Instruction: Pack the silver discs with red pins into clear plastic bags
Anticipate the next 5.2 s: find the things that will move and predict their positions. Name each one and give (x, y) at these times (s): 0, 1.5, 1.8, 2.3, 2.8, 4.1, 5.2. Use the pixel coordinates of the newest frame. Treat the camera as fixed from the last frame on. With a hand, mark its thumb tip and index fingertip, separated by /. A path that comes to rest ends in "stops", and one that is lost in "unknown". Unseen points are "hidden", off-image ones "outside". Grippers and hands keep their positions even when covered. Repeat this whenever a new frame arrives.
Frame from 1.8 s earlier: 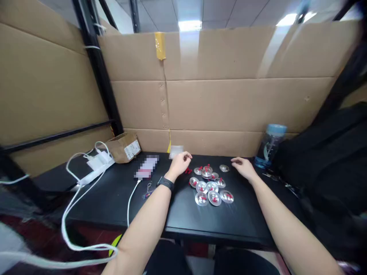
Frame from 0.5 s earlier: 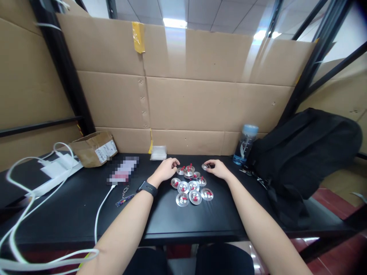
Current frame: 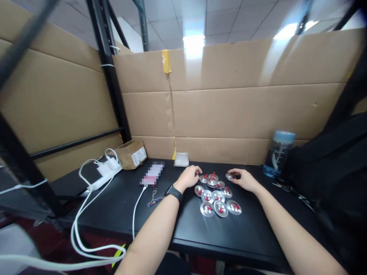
silver disc with red pin: (213, 179) (213, 179) (213, 179) (211, 178) (211, 178) (219, 172) (228, 176)
left hand: (195, 176)/(200, 174) (189, 180)/(192, 175) (189, 175)/(193, 173) (197, 172)/(200, 172) (200, 174)/(204, 173) (207, 172)/(207, 172) (195, 178)/(199, 173)
right hand: (230, 180)/(226, 174) (229, 180)/(226, 172) (229, 181)/(226, 172) (217, 176)/(211, 175) (216, 178)/(209, 175) (216, 176)/(214, 164) (229, 178)/(226, 175)

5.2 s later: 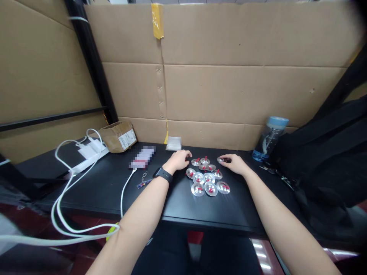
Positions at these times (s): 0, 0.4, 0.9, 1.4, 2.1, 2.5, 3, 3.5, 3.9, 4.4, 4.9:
silver disc with red pin: (196, 162) (196, 163) (202, 153) (211, 158) (210, 157) (208, 157) (216, 149) (221, 160) (221, 159) hidden hidden
left hand: (188, 163)/(192, 158) (194, 162)/(200, 164) (200, 159)/(205, 151) (205, 158)/(212, 156) (207, 163)/(207, 161) (206, 160)/(206, 158) (193, 157)/(195, 156) (181, 160)/(183, 159) (184, 156)/(186, 155) (191, 158)/(195, 158) (203, 158)/(206, 154)
right hand: (222, 163)/(219, 160) (219, 160)/(218, 154) (211, 159)/(213, 153) (210, 161)/(214, 162) (208, 162)/(212, 153) (206, 160)/(209, 152) (214, 152)/(218, 147) (224, 163)/(225, 160) (221, 162)/(219, 160) (206, 159)/(202, 163) (212, 160)/(207, 150)

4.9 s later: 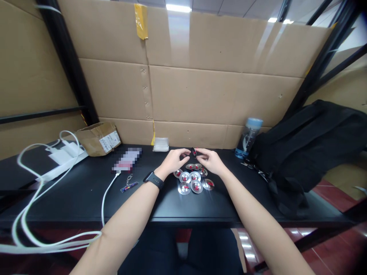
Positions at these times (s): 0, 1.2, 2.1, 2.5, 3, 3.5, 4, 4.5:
silver disc with red pin: (193, 154) (207, 158) (207, 158) hidden hidden hidden hidden hidden
silver disc with red pin: (178, 173) (178, 173) (178, 171) (179, 166) (192, 157) (193, 157) (204, 152) (207, 157)
left hand: (189, 158)/(192, 154) (167, 155)/(166, 158) (178, 174)/(182, 173) (178, 164)/(178, 166) (192, 156)/(189, 152) (193, 161)/(192, 154) (174, 157)/(176, 155) (171, 163)/(173, 159)
right hand: (198, 159)/(193, 150) (208, 161)/(208, 157) (206, 161)/(205, 157) (206, 157)/(204, 151) (188, 164)/(188, 152) (191, 168)/(191, 155) (200, 157)/(201, 151) (207, 161)/(206, 156)

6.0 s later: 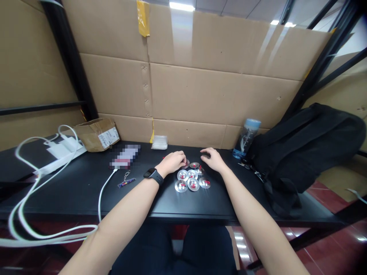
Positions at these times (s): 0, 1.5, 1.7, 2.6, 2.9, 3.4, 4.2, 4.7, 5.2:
silver disc with red pin: (185, 163) (206, 158) (204, 157) hidden hidden hidden hidden hidden hidden
silver disc with red pin: (195, 165) (195, 165) (195, 165) (192, 160) (192, 160) (206, 157) (205, 157) hidden hidden
silver disc with red pin: (200, 171) (200, 171) (200, 171) (200, 171) (200, 171) (200, 171) (198, 170) (194, 157) (198, 149)
left hand: (185, 164)/(185, 165) (175, 161)/(175, 157) (186, 163)/(189, 164) (190, 162)/(193, 161) (189, 162)/(190, 163) (165, 154)/(165, 155) (173, 155)/(174, 156) (193, 159)/(193, 158) (181, 149)/(181, 150)
right hand: (202, 157)/(200, 153) (204, 160)/(202, 157) (203, 161)/(199, 156) (195, 158)/(195, 159) (195, 159)/(195, 160) (209, 153)/(211, 152) (198, 172)/(198, 171) (194, 156)/(195, 157) (196, 154)/(200, 145)

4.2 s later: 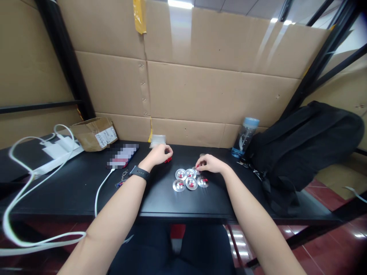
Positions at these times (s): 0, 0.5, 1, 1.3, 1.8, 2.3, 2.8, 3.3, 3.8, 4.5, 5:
silver disc with red pin: (197, 170) (192, 156) (196, 148) (204, 156) (204, 157) (204, 157) (204, 156) (203, 155) hidden hidden hidden
silver disc with red pin: (191, 174) (191, 174) (191, 174) (191, 174) (191, 174) (191, 174) (191, 174) (191, 171) (189, 157) (204, 155) (203, 156)
left hand: (171, 154)/(172, 156) (191, 158)/(192, 157) (179, 148)/(179, 149) (163, 153)/(162, 154) (163, 154)/(162, 155) (161, 157)/(162, 158) (179, 165)/(179, 165) (182, 164)/(183, 165) (189, 158)/(190, 158) (161, 148)/(161, 150) (162, 155)/(159, 155)
right hand: (197, 171)/(196, 170) (193, 155)/(193, 156) (194, 153)/(198, 144) (205, 159)/(206, 155) (203, 160)/(203, 156) (204, 160)/(203, 156) (204, 159)/(203, 154) (191, 169)/(195, 169) (188, 157)/(192, 159) (204, 153)/(206, 152) (202, 160)/(203, 156)

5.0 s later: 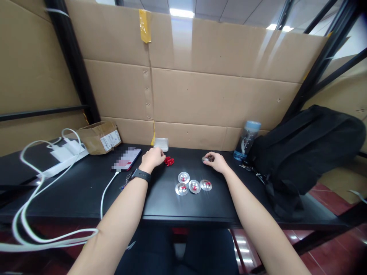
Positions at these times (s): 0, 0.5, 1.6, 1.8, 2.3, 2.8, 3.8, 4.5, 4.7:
silver disc with red pin: (206, 185) (206, 185) (193, 161) (192, 160) (194, 159) (194, 160) (206, 159) hidden hidden
silver disc with red pin: (183, 177) (183, 177) (183, 177) (183, 177) (183, 177) (183, 177) (183, 177) (188, 171) (189, 171)
left hand: (165, 158)/(163, 158) (166, 159)/(164, 159) (192, 161)/(191, 163) (190, 161)/(191, 162) (190, 162)/(189, 163) (190, 161)/(189, 163) (176, 162)/(176, 160) (186, 170)/(186, 173) (189, 171)/(186, 172)
right hand: (205, 163)/(205, 158) (205, 160)/(203, 157) (193, 161)/(194, 160) (191, 166)/(193, 158) (192, 167)/(193, 157) (192, 166)/(193, 157) (205, 162)/(203, 158) (195, 162)/(192, 158) (193, 163)/(189, 163)

